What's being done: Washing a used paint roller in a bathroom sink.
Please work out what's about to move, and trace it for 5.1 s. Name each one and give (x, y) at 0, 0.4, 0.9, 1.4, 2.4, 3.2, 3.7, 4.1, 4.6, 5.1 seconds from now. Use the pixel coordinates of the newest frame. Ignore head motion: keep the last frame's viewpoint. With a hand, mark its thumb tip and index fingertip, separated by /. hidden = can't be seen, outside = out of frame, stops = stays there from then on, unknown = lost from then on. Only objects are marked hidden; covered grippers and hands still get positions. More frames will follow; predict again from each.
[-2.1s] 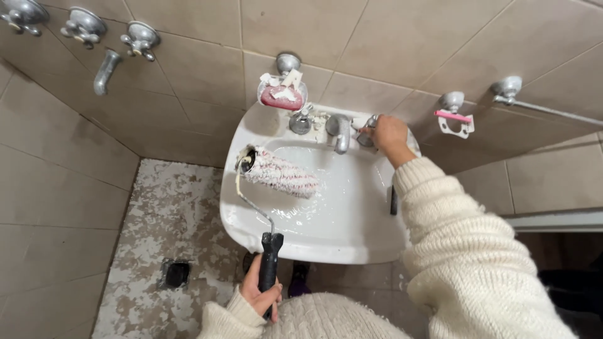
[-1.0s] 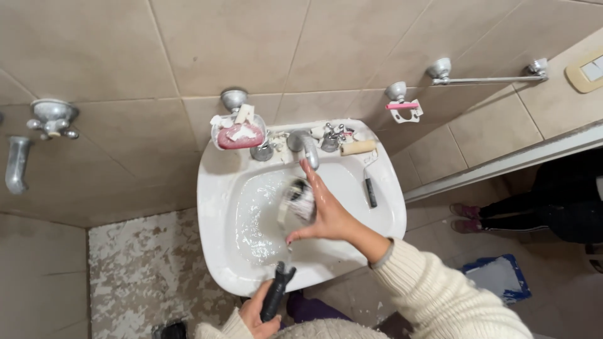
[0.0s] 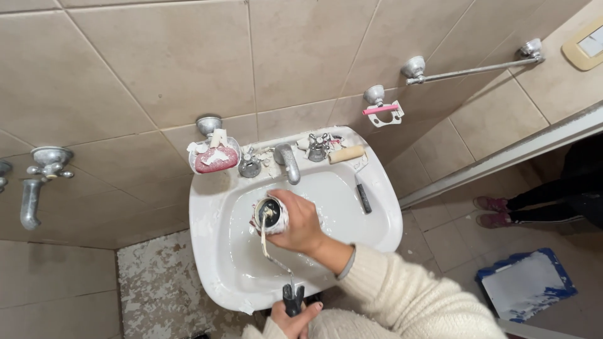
large paint roller with red-striped white sleeve and black handle: (274, 217) (280, 217) (291, 212) (308, 209) (307, 202) (304, 210) (309, 205) (302, 209) (316, 208) (313, 197)
left hand: (316, 307)/(301, 322) (314, 310)/(299, 323) (310, 302)/(297, 320) (324, 288)/(308, 314) (340, 279)/(326, 311) (351, 280)/(344, 302) (343, 287)/(336, 302) (343, 286)/(333, 307) (336, 293)/(321, 300) (348, 273)/(332, 281)
right hand: (256, 228)/(269, 196) (280, 230)/(292, 199) (302, 234)/(298, 201) (324, 186)/(316, 191) (337, 230)/(339, 194) (315, 225)/(319, 197) (315, 222)/(314, 184) (304, 227)/(303, 196) (313, 228)/(321, 188) (309, 208)/(317, 178)

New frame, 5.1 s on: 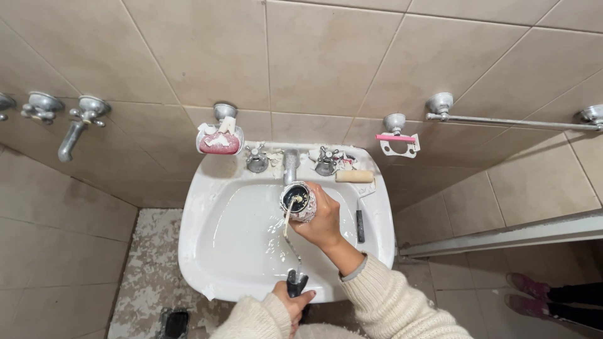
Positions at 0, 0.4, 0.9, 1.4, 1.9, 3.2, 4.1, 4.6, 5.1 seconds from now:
large paint roller with red-striped white sleeve and black handle: (299, 204) (305, 215) (311, 216) (300, 199) (282, 195) (244, 193) (256, 190) (262, 192) (273, 194)
left hand: (313, 293)/(297, 295) (289, 300)/(276, 299) (302, 309)/(292, 320) (301, 302)/(282, 316) (298, 289)/(277, 307) (216, 287)/(185, 300) (224, 271)/(210, 277) (230, 267)/(219, 272) (233, 269)/(210, 276)
right hand: (285, 211)/(301, 184) (294, 232)/(305, 190) (296, 219)/(299, 188) (286, 212)/(300, 165) (283, 215)/(296, 184) (266, 233)/(266, 185) (264, 228)/(275, 205) (269, 229)/(284, 213) (278, 230)/(295, 210)

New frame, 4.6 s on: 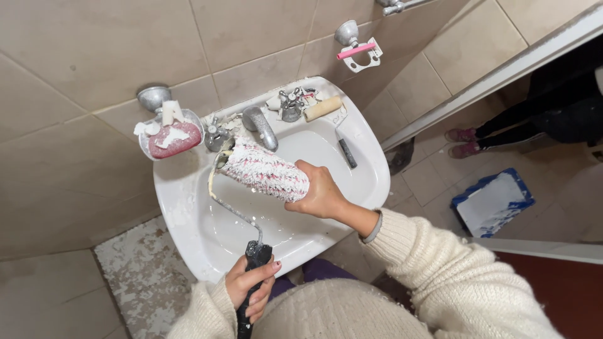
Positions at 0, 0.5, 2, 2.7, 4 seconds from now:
large paint roller with red-striped white sleeve and black handle: (261, 173) (271, 169) (281, 183) (277, 181) (283, 180)
left hand: (276, 261)/(265, 271) (278, 261)/(259, 279) (296, 280)/(281, 299) (307, 277)/(292, 295) (348, 275)/(340, 291)
right hand: (287, 205)/(292, 182) (293, 200)/(298, 173) (255, 211)/(258, 173) (280, 200)/(292, 167) (299, 202)/(297, 166)

